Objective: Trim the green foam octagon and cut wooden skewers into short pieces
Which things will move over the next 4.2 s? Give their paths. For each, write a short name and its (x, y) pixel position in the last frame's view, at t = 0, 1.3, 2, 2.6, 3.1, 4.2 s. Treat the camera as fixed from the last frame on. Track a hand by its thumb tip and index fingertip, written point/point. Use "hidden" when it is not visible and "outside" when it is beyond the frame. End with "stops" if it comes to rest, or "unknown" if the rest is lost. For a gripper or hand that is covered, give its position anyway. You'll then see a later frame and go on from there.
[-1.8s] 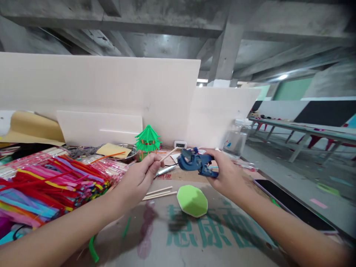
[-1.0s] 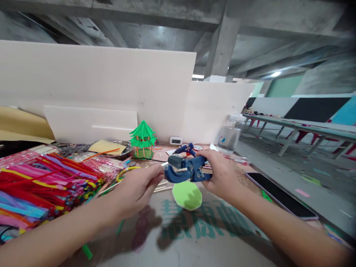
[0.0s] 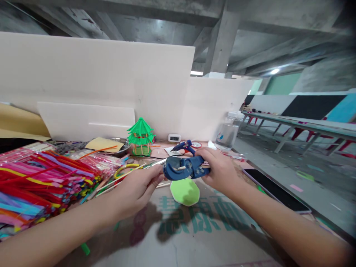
blue cutting pliers: (188, 168) (208, 139) (192, 163) stops
wooden skewer: (165, 166) (160, 163) (146, 176) (154, 180) hidden hidden
left hand: (162, 177)/(160, 185) (158, 164)/(157, 170) (144, 178)/(144, 182) (151, 190)/(149, 191) (147, 182)/(146, 185) (147, 191)/(145, 193)
right hand: (203, 166)/(194, 157) (200, 147)/(200, 148) (194, 168)/(194, 161) stops

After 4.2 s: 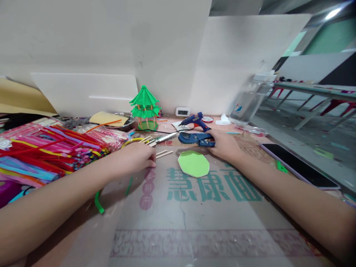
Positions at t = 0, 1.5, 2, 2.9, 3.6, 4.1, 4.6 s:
blue cutting pliers: (200, 139) (200, 140) (203, 136) (205, 128) (204, 132) (207, 136) (206, 140)
wooden skewer: (159, 154) (154, 155) (160, 134) (162, 125) (170, 133) (176, 143) (177, 145)
left hand: (155, 163)/(153, 165) (146, 160)/(144, 163) (154, 142)/(154, 145) (155, 125)/(154, 126) (159, 136)/(156, 144) (166, 144)/(167, 152) (166, 146)/(167, 154)
right hand: (204, 144)/(203, 135) (206, 144)/(204, 136) (208, 142)/(206, 134) (202, 139)/(202, 125) (214, 137)/(209, 119) (214, 136)/(211, 121) (212, 140)/(209, 126)

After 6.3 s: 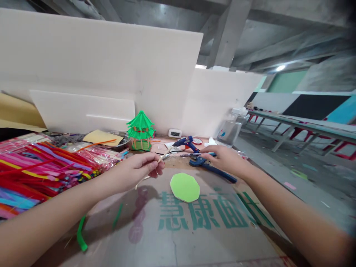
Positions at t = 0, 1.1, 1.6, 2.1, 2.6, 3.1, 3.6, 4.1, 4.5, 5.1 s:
green foam octagon: (185, 187) (185, 187) (183, 170) stops
wooden skewer: (160, 159) (167, 155) (201, 169) (201, 155) (191, 172) (187, 173) (184, 171) (180, 185) (178, 185) (183, 183)
yellow sandpaper sheet: (103, 138) hidden (117, 135) (171, 216) (175, 222) (175, 224) (176, 222) (169, 216) (166, 218) (166, 216)
right hand: (202, 157)/(199, 153) (161, 172)/(160, 179) (186, 178)/(180, 183) (188, 161)/(188, 171) (175, 201)/(181, 215) (176, 203)/(178, 214) (175, 203)/(180, 213) (177, 184)/(177, 190) (174, 185)/(174, 192) (178, 186)/(178, 194)

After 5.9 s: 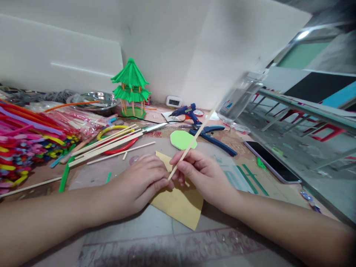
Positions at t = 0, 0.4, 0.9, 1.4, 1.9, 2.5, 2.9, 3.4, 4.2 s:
wooden skewer: (193, 142) (193, 141) (185, 138) (183, 142) (187, 141) (184, 142) (184, 140) (185, 150) (205, 149)
left hand: (169, 182)/(170, 191) (171, 182)/(171, 187) (169, 185)/(170, 186) (166, 190)/(167, 188) (166, 190)/(165, 188) (166, 190)/(165, 188) (167, 190)/(165, 188) (169, 182)/(170, 179) (168, 175)/(163, 183)
right hand: (176, 161)/(172, 165) (179, 159)/(183, 167) (173, 165)/(177, 167) (175, 169)/(173, 173) (174, 169)/(173, 173) (174, 169)/(173, 172) (175, 161)/(175, 165) (176, 158)/(176, 167) (180, 160)/(176, 167)

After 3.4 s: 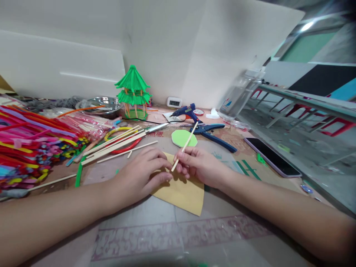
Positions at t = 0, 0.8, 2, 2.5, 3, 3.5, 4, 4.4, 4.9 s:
wooden skewer: (185, 147) (203, 146) (203, 142) (198, 145) (194, 147) (190, 149) (188, 141) (186, 144) (190, 142)
yellow sandpaper sheet: (179, 187) (180, 187) (180, 183) (180, 179) (182, 178) stops
left hand: (171, 177)/(172, 174) (170, 171)/(166, 179) (170, 171)/(169, 175) (170, 173)/(168, 176) (163, 180)/(171, 179) (165, 182)/(174, 178) (165, 181)/(172, 180) (165, 181)/(171, 180) (166, 181)/(172, 175)
right hand: (177, 154)/(177, 163) (180, 156)/(177, 163) (190, 144)/(185, 154) unknown

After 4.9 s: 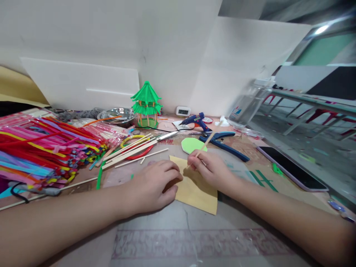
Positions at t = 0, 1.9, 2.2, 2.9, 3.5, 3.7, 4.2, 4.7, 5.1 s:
wooden skewer: (200, 151) (187, 135) (187, 136) (232, 196) (197, 137) (209, 138) (200, 155) (197, 155) (193, 156)
yellow sandpaper sheet: (194, 187) (200, 191) (200, 191) (200, 191) (200, 191) (195, 191) (194, 188) (190, 192) (189, 190)
bundle of colored pipe cleaners: hidden hidden hidden (59, 132) (69, 132) stops
left hand: (177, 188)/(183, 182) (170, 163)/(174, 174) (171, 162)/(175, 175) (175, 195)/(176, 199) (177, 170)/(174, 180) (178, 190)/(181, 186) (179, 193)/(179, 189) (181, 185)/(178, 184) (182, 183)/(179, 182)

